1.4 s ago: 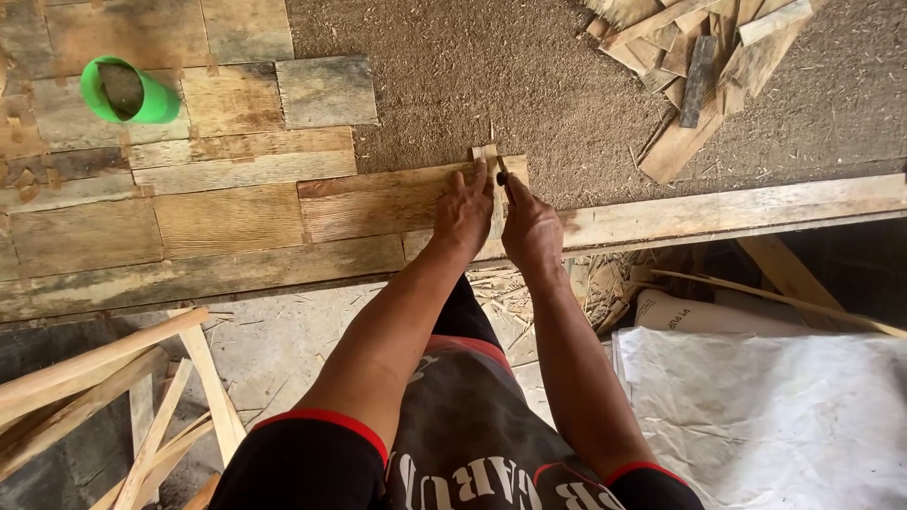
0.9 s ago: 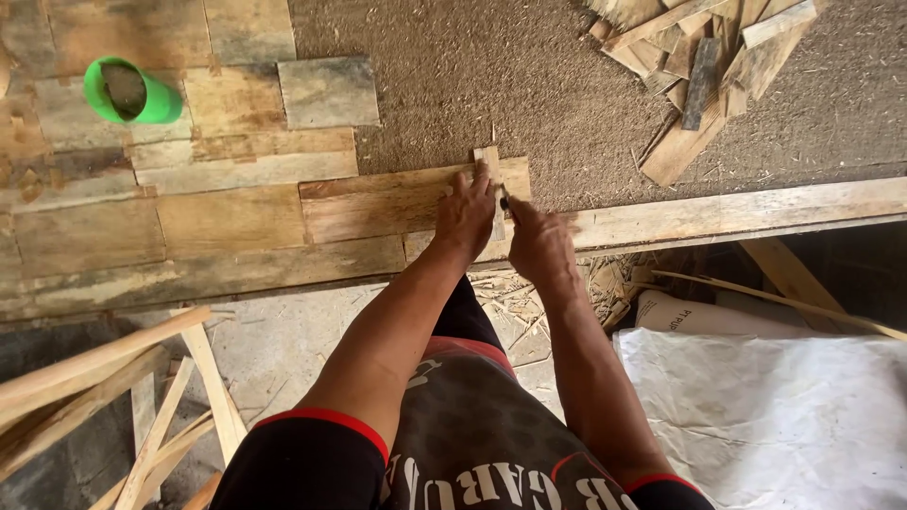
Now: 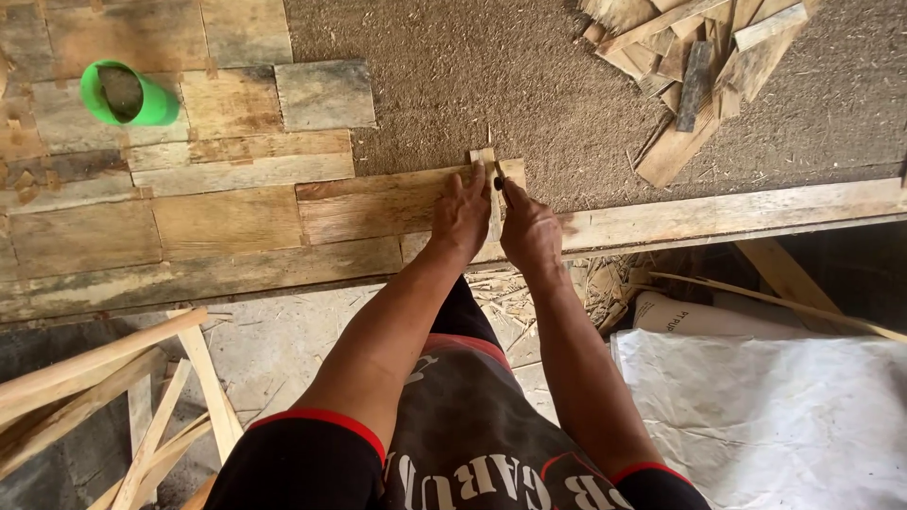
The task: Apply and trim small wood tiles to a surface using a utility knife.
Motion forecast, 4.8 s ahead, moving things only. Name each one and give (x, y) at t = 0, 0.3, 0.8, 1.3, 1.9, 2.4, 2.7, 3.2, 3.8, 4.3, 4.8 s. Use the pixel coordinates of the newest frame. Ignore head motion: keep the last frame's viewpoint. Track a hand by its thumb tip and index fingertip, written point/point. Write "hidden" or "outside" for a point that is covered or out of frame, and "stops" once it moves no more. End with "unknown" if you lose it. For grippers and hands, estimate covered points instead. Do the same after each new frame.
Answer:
red utility knife: (502, 180) (503, 201) (507, 225) (507, 176) (502, 198) (505, 223) (513, 222) (503, 177) (500, 174) (505, 222) (595, 140)
left hand: (463, 209)/(485, 160) (481, 205)/(488, 175) (476, 207)/(482, 170) (472, 205)/(476, 161) (479, 200)/(491, 175) (475, 203)/(480, 182) (475, 206)/(486, 183) (462, 207)/(488, 157) (482, 193)/(475, 159) (468, 206)/(482, 177) (467, 217)/(487, 177)
right hand: (517, 201)/(507, 180) (522, 215)/(508, 195) (522, 248)/(508, 225) (524, 197)/(515, 173) (521, 217)/(505, 196) (523, 245)/(508, 218) (527, 234)/(516, 221) (522, 205)/(513, 177) (520, 201)/(504, 169) (523, 242)/(509, 218) (589, 183)/(582, 137)

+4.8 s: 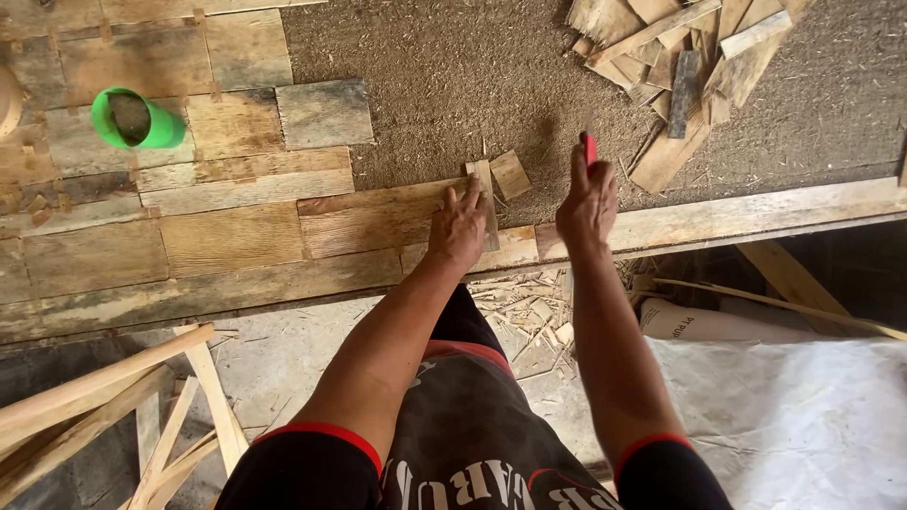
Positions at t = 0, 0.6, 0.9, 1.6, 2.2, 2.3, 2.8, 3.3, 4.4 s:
narrow wooden guide strip: (483, 205) (489, 203) (488, 204) (487, 203) (491, 203) (493, 202) (578, 141) stops
small wood offcut: (510, 174) (515, 174) (515, 179) (587, 82) stops
left hand: (466, 227)/(485, 188) (453, 234)/(468, 238) (453, 233)/(485, 202) (447, 232)/(473, 212) (446, 237)/(466, 204) (448, 237)/(468, 201) (451, 241)/(467, 200) (454, 232)/(467, 195) (390, 225)/(333, 211)
right hand: (586, 192)/(577, 147) (521, 189)/(540, 165) (517, 193)/(540, 169) (508, 198)/(504, 187) (496, 207)/(517, 187) (508, 204)/(516, 196) (529, 176)/(521, 165) (541, 166)/(547, 160) (477, 204)/(487, 200)

